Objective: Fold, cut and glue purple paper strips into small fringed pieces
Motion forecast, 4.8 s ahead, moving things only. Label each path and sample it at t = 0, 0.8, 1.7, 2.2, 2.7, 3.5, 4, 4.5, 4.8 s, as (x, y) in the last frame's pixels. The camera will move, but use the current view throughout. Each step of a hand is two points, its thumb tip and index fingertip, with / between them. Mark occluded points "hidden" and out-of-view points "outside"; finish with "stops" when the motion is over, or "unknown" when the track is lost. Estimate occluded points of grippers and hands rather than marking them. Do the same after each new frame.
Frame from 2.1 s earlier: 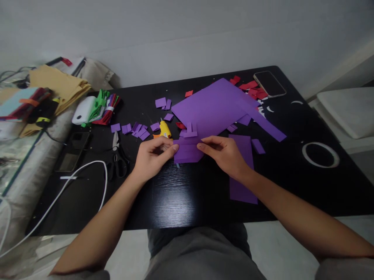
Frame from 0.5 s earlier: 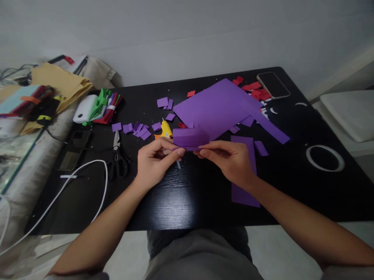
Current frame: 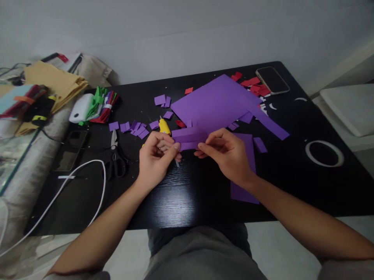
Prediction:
small folded purple paper: (189, 139) (187, 153) (190, 162) (190, 162) (193, 153) (192, 157) (185, 156) (181, 153) (183, 148)
left hand: (183, 145)/(173, 144) (188, 152)/(190, 146) (191, 155)/(188, 156) (191, 155)/(188, 156) (185, 150)/(183, 152) (187, 154)/(186, 152) (180, 146)/(178, 151) (181, 142)/(177, 147) (182, 144)/(181, 136)
right hand: (196, 146)/(207, 144) (194, 151)/(195, 149) (191, 154)/(192, 153) (192, 154)/(192, 154) (199, 143)/(199, 144) (195, 146)/(197, 146) (199, 150)/(195, 151) (192, 163)/(188, 156) (193, 159)/(191, 151)

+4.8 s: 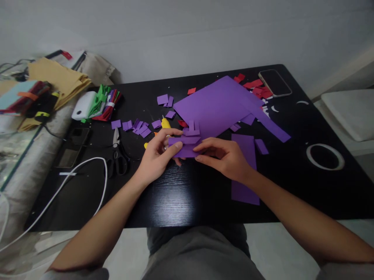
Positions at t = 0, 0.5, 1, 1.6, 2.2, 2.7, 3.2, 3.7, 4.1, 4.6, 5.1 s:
small folded purple paper: (185, 148) (189, 142) (189, 142) (189, 144) (189, 148) (190, 148) (188, 149) (191, 147) (191, 150) (192, 151) (190, 155)
left hand: (185, 144)/(183, 135) (188, 153)/(185, 144) (188, 153)/(186, 146) (186, 146)/(179, 149) (187, 146)/(173, 145) (187, 146)/(185, 143) (179, 136)/(187, 143) (190, 148)/(185, 149) (189, 149)/(187, 147) (181, 148)/(189, 149) (190, 154)/(190, 146)
right hand: (195, 159)/(194, 151) (198, 153)/(198, 145) (198, 153)/(197, 147) (197, 148)/(203, 145) (201, 149)/(197, 146) (199, 149)/(197, 146) (198, 150)/(195, 147) (195, 150)/(198, 149) (197, 149)/(198, 144) (203, 144)/(200, 145) (195, 152)/(196, 148)

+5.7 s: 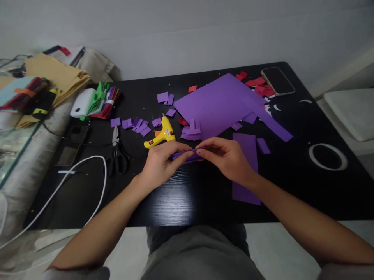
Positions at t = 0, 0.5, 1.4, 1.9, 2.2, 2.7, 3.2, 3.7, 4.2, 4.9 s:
small folded purple paper: (191, 156) (192, 156) (194, 151) (193, 148) (193, 147) (193, 154) (190, 155) (194, 159) stops
left hand: (191, 154)/(191, 151) (191, 153)/(191, 152) (189, 150)/(188, 148) (188, 147)/(184, 146) (187, 145)/(183, 145) (189, 150)/(189, 151) (189, 147)/(188, 150) (193, 150)/(188, 150) (191, 147)/(188, 153) (192, 153)/(191, 153)
right hand: (194, 152)/(195, 150) (195, 150)/(197, 149) (198, 145)/(199, 145) (201, 142)/(202, 142) (202, 140)/(204, 141) (197, 145)/(199, 145) (199, 144)/(196, 141) (195, 150)/(198, 148) (193, 152)/(196, 149) (193, 153)/(195, 151)

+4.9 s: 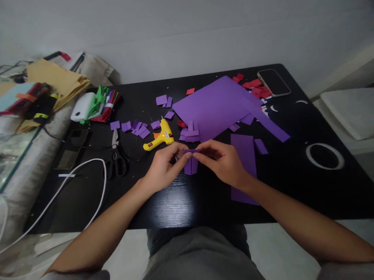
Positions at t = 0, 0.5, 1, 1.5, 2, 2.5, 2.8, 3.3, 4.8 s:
small folded purple paper: (191, 162) (193, 165) (194, 164) (194, 159) (192, 159) (193, 154) (193, 152) (193, 150) (195, 163)
left hand: (191, 155)/(189, 155) (195, 152)/(191, 156) (190, 148)/(189, 153) (185, 152)/(187, 147) (187, 153)/(186, 148) (190, 152)/(187, 150) (190, 152)/(183, 145) (191, 154)/(189, 148) (186, 153)/(189, 154)
right hand: (191, 155)/(194, 153) (192, 155)/(199, 147) (194, 152)/(196, 150) (199, 151)/(194, 142) (197, 153)/(195, 149) (194, 152)/(199, 147) (193, 152)/(202, 144) (195, 152)/(198, 143) (198, 150)/(195, 152)

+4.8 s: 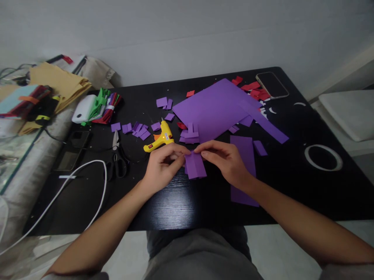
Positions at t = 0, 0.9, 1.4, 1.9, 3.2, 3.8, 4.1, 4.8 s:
left hand: (186, 155)/(189, 155) (191, 156)/(192, 154) (191, 156)/(191, 155) (189, 153)/(190, 153) (190, 156)/(190, 154) (189, 155)/(190, 153) (189, 155)/(190, 154) (189, 158)/(181, 151)
right hand: (198, 152)/(194, 153) (191, 157)/(193, 152) (192, 155)/(193, 153) (194, 153)/(191, 151) (194, 154)/(192, 151) (194, 153)/(192, 152) (194, 154)/(192, 153) (192, 157)/(190, 156)

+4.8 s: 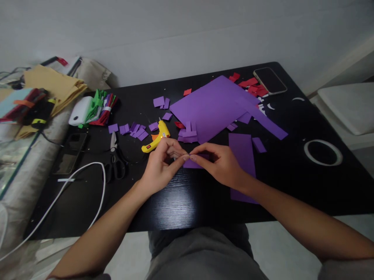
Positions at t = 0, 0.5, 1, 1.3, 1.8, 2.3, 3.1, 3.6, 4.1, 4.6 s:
left hand: (188, 158)/(179, 151) (187, 156)/(184, 144) (195, 159)/(188, 167) (194, 157)/(190, 166) (185, 150)/(184, 154) (189, 154)/(188, 155) (191, 157)/(189, 152) (190, 154)/(188, 155) (189, 153)/(187, 156) (191, 151)/(184, 159)

